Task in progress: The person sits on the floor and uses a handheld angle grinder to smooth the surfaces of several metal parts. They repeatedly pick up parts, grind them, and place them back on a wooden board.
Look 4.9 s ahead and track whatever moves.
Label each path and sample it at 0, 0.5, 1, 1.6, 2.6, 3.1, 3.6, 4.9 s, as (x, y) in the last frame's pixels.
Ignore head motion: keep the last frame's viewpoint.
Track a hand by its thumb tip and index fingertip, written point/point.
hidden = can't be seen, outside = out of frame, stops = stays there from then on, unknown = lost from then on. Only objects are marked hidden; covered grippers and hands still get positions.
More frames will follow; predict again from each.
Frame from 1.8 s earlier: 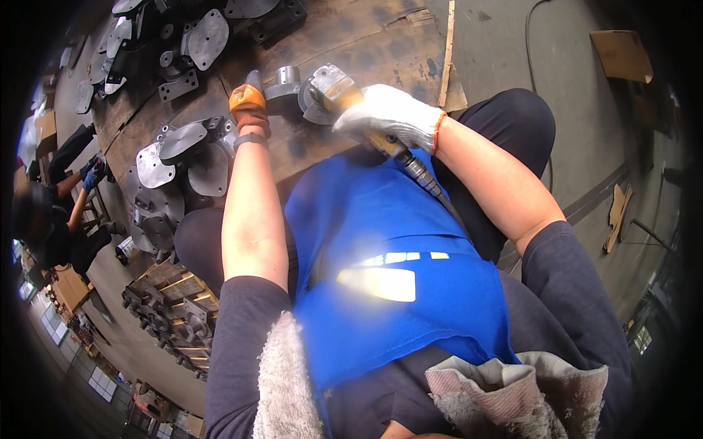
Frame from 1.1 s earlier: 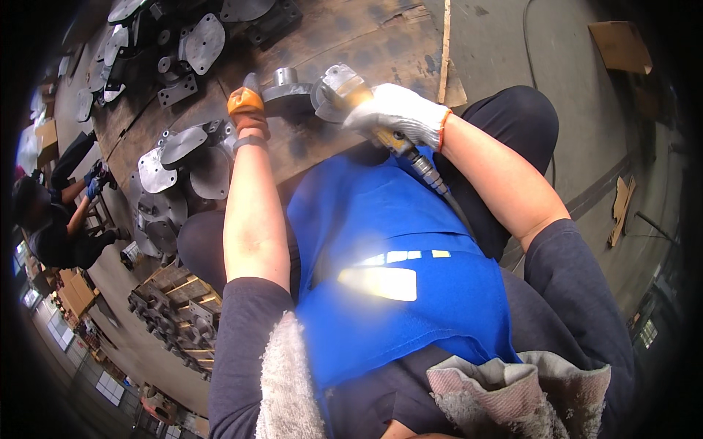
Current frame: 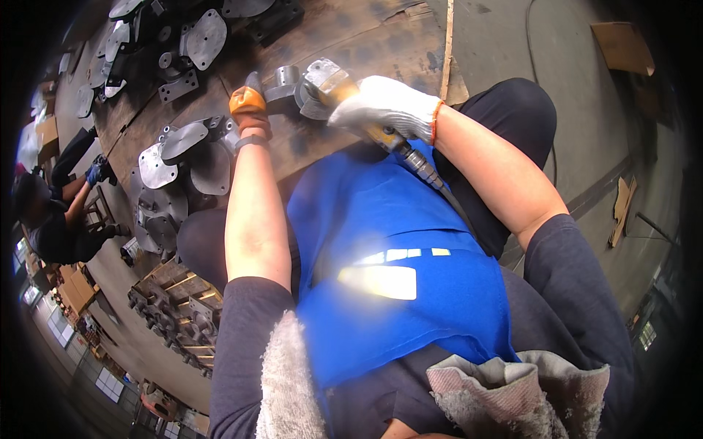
yellow angle grinder: (347, 97) (347, 101) (349, 99) (340, 101) (354, 100) (357, 98) (354, 97) (330, 111)
left hand: (255, 78)/(259, 84) (257, 85)/(256, 86) (252, 90)/(253, 86) (255, 92)/(252, 86) (256, 87)/(254, 85) (254, 78)/(255, 88) (256, 77)/(253, 87) (257, 95)/(254, 86)
right hand: (335, 127)/(355, 126) (336, 131)/(354, 132) (337, 130)/(354, 133) (347, 133)/(336, 129) (342, 130)/(360, 134) (345, 129)/(366, 129) (341, 124)/(364, 130) (320, 151)/(347, 141)

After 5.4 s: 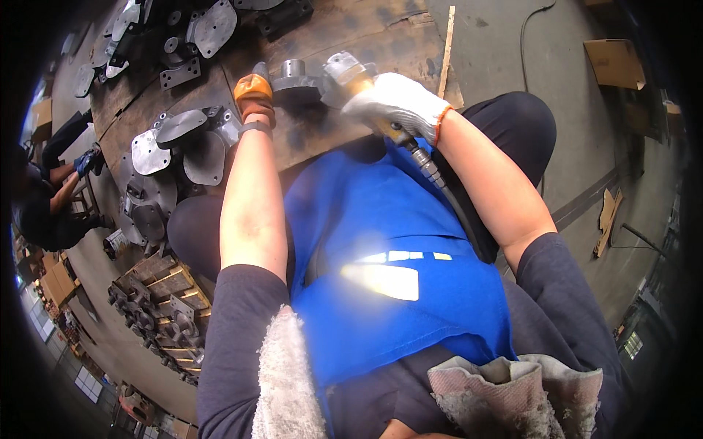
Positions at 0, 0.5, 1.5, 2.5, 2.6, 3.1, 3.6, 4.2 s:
yellow angle grinder: (361, 90) (412, 75) (387, 83) (378, 67) (366, 70) (333, 71) (321, 70) (324, 65)
gray metal bracket with rounded plate: (292, 85) (291, 78) (298, 113) (292, 90) (291, 90) (291, 86) stops
left hand: (262, 75)/(261, 75) (242, 57)/(242, 75) (270, 137)/(263, 135) (269, 64)/(267, 66) (270, 63)/(266, 66) (276, 57)/(270, 65) stops
right hand: (367, 119)/(347, 114) (394, 85)/(400, 96) (375, 99)/(382, 103) (365, 87)/(376, 91) (352, 89)/(368, 94) (320, 80)/(339, 92) (309, 81)/(328, 85) (311, 76)/(332, 82)

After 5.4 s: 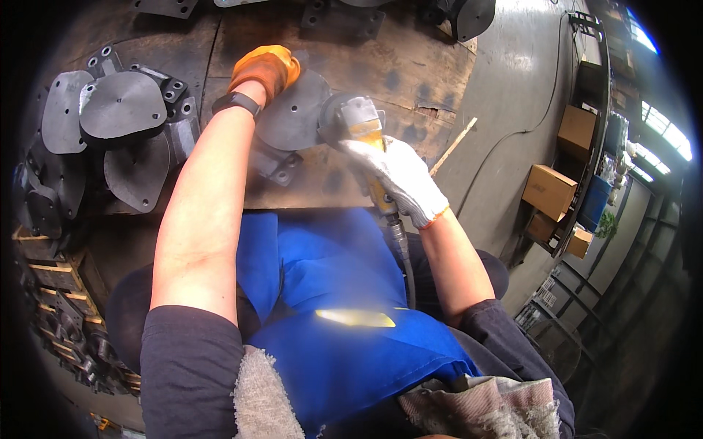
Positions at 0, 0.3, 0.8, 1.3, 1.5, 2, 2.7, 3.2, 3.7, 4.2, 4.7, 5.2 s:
yellow angle grinder: (366, 143) (380, 157) (437, 207) (417, 206) (409, 212) (407, 213) (418, 209) (408, 208) (373, 211) (362, 212) (352, 209) (354, 210)
gray metal bracket with rounded plate: (292, 113) (291, 113) (291, 125) (276, 113) (276, 113) (265, 89) (271, 117) (284, 115) (292, 122) (299, 126) stops
left hand: (287, 61)/(280, 60) (286, 61)/(278, 60) (312, 71)/(306, 66) (248, 36)/(235, 33) (204, 125)/(203, 129) (262, 130)/(250, 118) (253, 150)/(243, 141) (257, 125)/(247, 130) (268, 118)/(256, 125) (272, 113)/(257, 124) (272, 111)/(257, 126) (274, 117)/(259, 125)
right hand: (351, 149)/(362, 165) (366, 166)/(370, 178) (435, 213)/(420, 222) (410, 206)/(400, 216) (397, 212)/(393, 224) (393, 219)/(395, 227) (401, 220)/(401, 220) (390, 225)/(390, 217) (357, 238)/(369, 219) (346, 239)/(357, 212) (336, 241)/(349, 211) (338, 239)/(351, 210)

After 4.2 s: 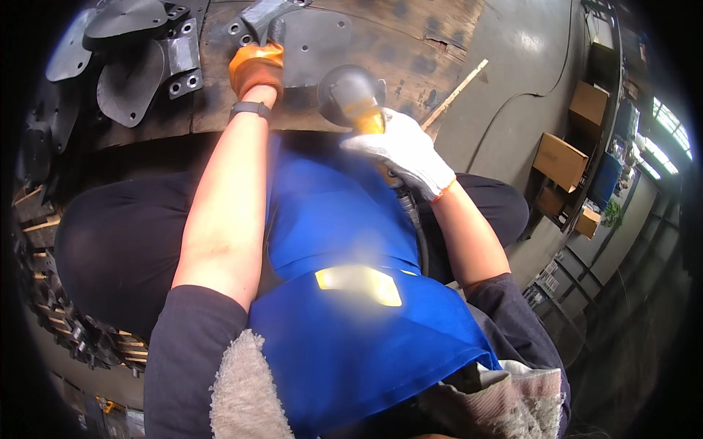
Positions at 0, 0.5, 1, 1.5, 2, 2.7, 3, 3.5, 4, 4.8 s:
yellow angle grinder: (367, 121) (355, 118) (358, 117) (388, 115) (410, 114) (406, 121) (403, 118) (399, 118) stops
gray metal bracket with rounded plate: (301, 46) (301, 46) (302, 46) (294, 42) (268, 34) (277, 30) (286, 33) (271, 23) (277, 22) (266, 33)
left hand: (274, 37)/(258, 52) (273, 35)/(257, 54) (275, 42)/(260, 54) (268, 44)/(251, 54) (262, 79)/(249, 70) (273, 87)/(254, 75) (276, 34)/(258, 47) (274, 29)/(252, 28) (305, 27)/(281, 24) (274, 105)/(267, 112)
right hand: (349, 148)/(362, 126) (336, 148)/(353, 125) (339, 144)/(354, 123) (368, 137)/(375, 135) (396, 117)/(391, 124) (393, 123)/(390, 130) (391, 122)/(391, 130) (386, 128)/(385, 128) stops

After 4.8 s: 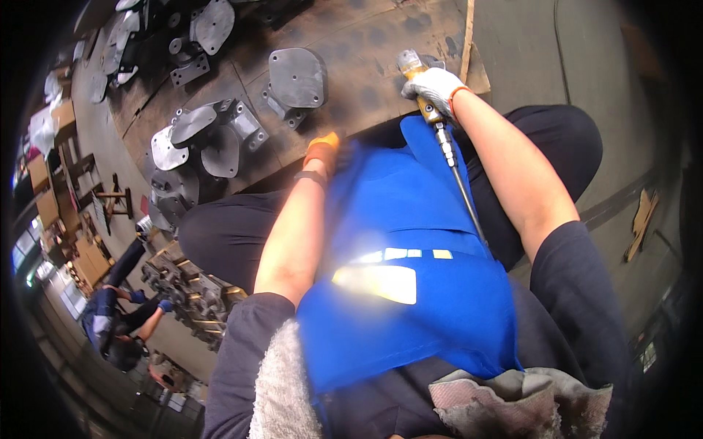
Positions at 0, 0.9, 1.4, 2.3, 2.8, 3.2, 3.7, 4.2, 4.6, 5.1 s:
yellow angle grinder: (418, 80) (426, 74) (429, 75) (435, 78) (426, 82) (423, 74) (423, 69) (428, 67) (463, 39) (555, 95)
gray metal bracket with rounded plate: (294, 82) (299, 88) (300, 101) (310, 98) (316, 96) (305, 96) (296, 115) (296, 115) (296, 115) (288, 116)
left hand: (335, 125)/(335, 132) (301, 102)/(308, 105) (302, 112)/(312, 107) (324, 108)/(324, 103) (340, 117)/(339, 109) (329, 117)/(334, 112) (377, 146)/(367, 146) (323, 147)/(328, 133) (146, 299)/(139, 272) (301, 114)/(313, 110)

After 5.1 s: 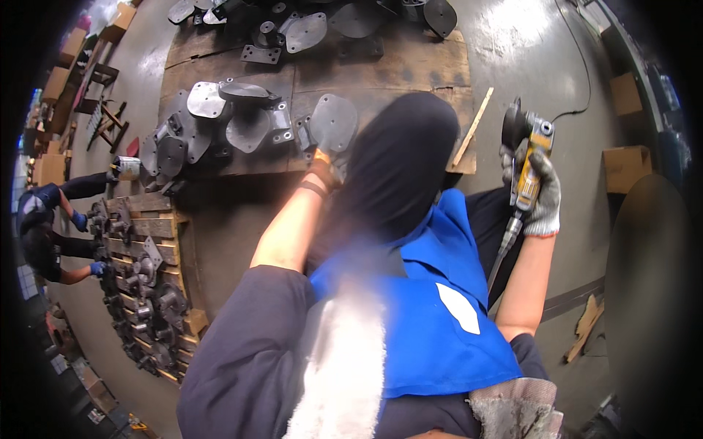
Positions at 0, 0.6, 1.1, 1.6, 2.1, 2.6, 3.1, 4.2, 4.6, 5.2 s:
yellow angle grinder: (532, 156) (517, 155) (521, 147) (518, 140) (521, 140) (519, 138) (516, 138) (405, 145) (432, 143) (417, 135)
gray metal bracket with rounded plate: (330, 124) (307, 158) (235, 252) (272, 292) (280, 300) (279, 299) (285, 294) hidden hidden hidden
left hand: (329, 135)/(337, 139) (308, 161)/(313, 159) (242, 243)/(242, 232) (283, 293)/(292, 285) (297, 302)/(305, 297) (310, 308)/(316, 302) (319, 292)/(322, 297) (271, 280)/(267, 281) (275, 280)/(275, 280) (200, 177)/(208, 169)
right hand: (536, 156)/(522, 144) (517, 142)/(506, 143) (523, 139)/(512, 135) (514, 125)/(504, 124) (515, 130)/(504, 122) (514, 126)/(503, 123) (508, 127)/(499, 121) (399, 147)/(403, 145) (410, 142)/(415, 141) (407, 136)/(412, 137)

